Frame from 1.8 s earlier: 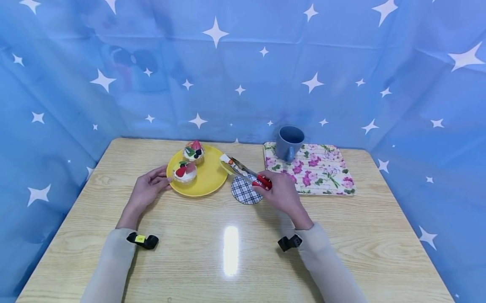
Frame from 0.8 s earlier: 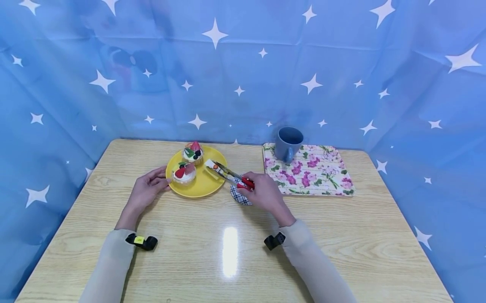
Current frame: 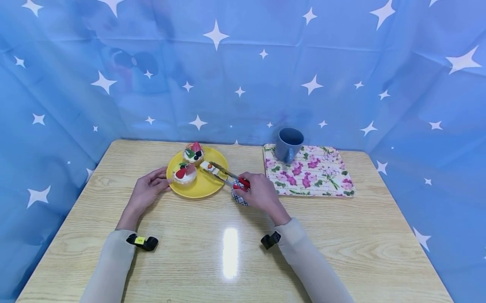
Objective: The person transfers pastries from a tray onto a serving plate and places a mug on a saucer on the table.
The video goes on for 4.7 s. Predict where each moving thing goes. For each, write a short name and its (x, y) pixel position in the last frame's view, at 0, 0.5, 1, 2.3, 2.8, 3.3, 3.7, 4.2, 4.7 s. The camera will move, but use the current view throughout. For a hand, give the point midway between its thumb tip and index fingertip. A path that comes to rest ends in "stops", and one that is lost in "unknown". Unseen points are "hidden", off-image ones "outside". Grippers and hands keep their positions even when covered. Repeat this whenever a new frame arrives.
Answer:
metal tongs with red handles: (233, 179) (236, 180) (243, 182) (268, 183) (282, 185) (295, 186) (300, 188) (311, 191) (323, 195)
right hand: (241, 185) (245, 185) (251, 185) (274, 190) (288, 189) (301, 189) (306, 190) (317, 193) (331, 197)

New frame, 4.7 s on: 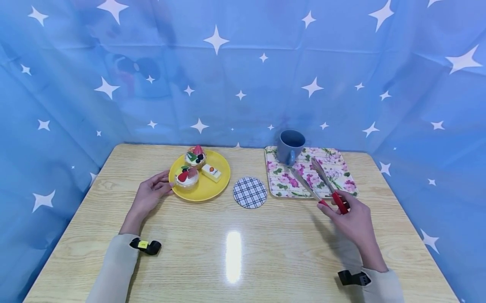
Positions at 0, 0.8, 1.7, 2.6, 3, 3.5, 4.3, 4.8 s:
metal tongs with red handles: (325, 196) (342, 199) (350, 205) (351, 210) stops
left hand: (177, 177) (177, 176) (177, 177) (176, 175) (169, 172) (172, 165) (209, 179) (231, 188)
right hand: (334, 198) (351, 203) (361, 209) (360, 209) (360, 202) (352, 186) (333, 176) (326, 171)

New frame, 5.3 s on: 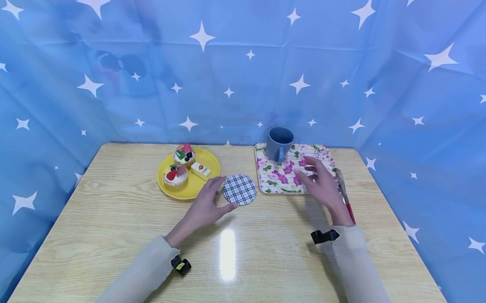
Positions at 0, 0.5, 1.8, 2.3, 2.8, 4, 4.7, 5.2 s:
blue mug: (279, 143) (279, 143) (279, 142) (279, 142) (279, 142) (280, 148) (280, 150) (275, 153)
right hand: (306, 163) (298, 160) (284, 152) (284, 152) (287, 153) (292, 159) (293, 163) (289, 167)

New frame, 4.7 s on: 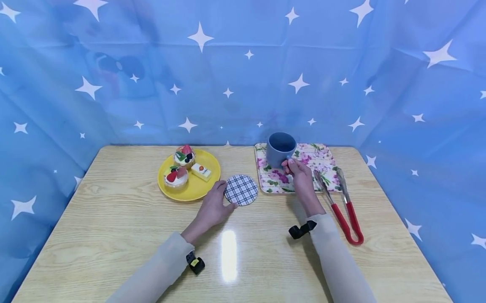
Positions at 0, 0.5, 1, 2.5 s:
blue mug: (280, 150) (275, 153) (270, 157) (245, 173)
right hand: (293, 163) (289, 167) (285, 171) (262, 188)

